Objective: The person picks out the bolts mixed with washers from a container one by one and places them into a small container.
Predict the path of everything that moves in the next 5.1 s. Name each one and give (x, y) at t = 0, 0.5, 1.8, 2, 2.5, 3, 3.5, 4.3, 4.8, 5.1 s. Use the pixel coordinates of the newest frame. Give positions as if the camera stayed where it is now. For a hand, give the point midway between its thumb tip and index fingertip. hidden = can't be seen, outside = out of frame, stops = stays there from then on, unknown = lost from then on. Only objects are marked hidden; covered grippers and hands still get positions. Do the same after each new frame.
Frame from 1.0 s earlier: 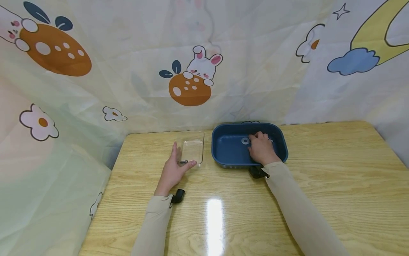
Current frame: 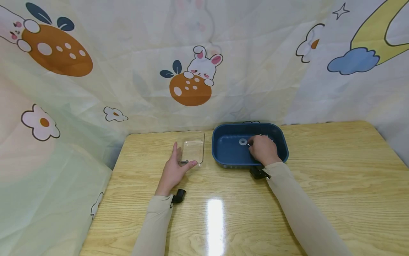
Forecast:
silver hex bolt: (249, 145) (248, 140) (235, 142) (231, 142) (219, 147) (208, 150) (201, 152) (195, 156) (184, 162) (184, 162)
right hand: (251, 145) (251, 140) (235, 142) (231, 143) (219, 147) (208, 150) (201, 153) (196, 157) stops

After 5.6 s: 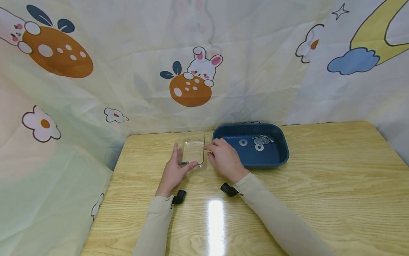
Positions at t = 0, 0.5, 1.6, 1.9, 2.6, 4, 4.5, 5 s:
right hand: (208, 151) (223, 148) (252, 141) (258, 140) (264, 143) (268, 142) (267, 144) (264, 143)

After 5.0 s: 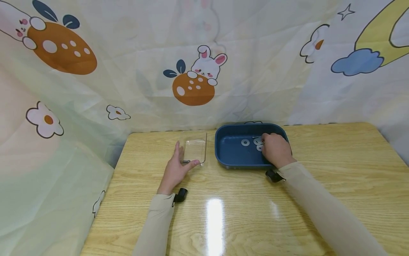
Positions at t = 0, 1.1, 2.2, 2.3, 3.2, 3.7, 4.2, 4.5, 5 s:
silver hex bolt: (263, 139) (247, 141) (229, 143) (228, 144) (210, 148) (203, 151) (198, 154) (198, 155) (187, 160)
right hand: (266, 142) (248, 143) (230, 144) (228, 144) (209, 149) (200, 152) (198, 154) stops

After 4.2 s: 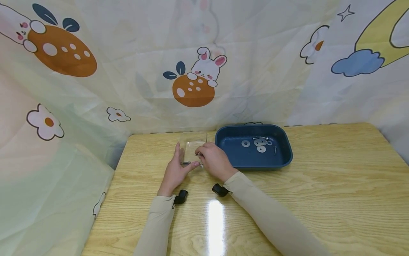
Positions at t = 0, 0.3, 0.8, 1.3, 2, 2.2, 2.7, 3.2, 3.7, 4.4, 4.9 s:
silver hex bolt: (199, 155) (198, 156) (187, 162) stops
right hand: (199, 156) (198, 158) (200, 157) (206, 154) (226, 147) (232, 147) (244, 146) (254, 145) (264, 146) (269, 152) (271, 148)

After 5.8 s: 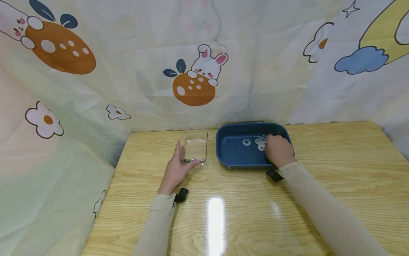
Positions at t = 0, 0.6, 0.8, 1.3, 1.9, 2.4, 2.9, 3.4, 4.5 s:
slim silver bolt: hidden (261, 140) (256, 141) (245, 143) (232, 144) (219, 146) (209, 149) (201, 153) (199, 157)
right hand: (272, 145) (263, 144) (259, 144) (248, 145) (234, 147) (222, 148) (210, 150) (203, 154) (200, 158)

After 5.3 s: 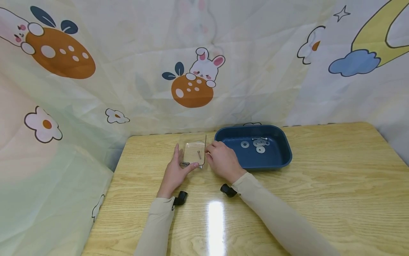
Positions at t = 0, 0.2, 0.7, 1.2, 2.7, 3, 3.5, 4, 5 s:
right hand: (207, 154) (211, 152) (221, 148) (233, 146) (253, 142) (254, 143) (253, 145) (256, 148) (252, 141)

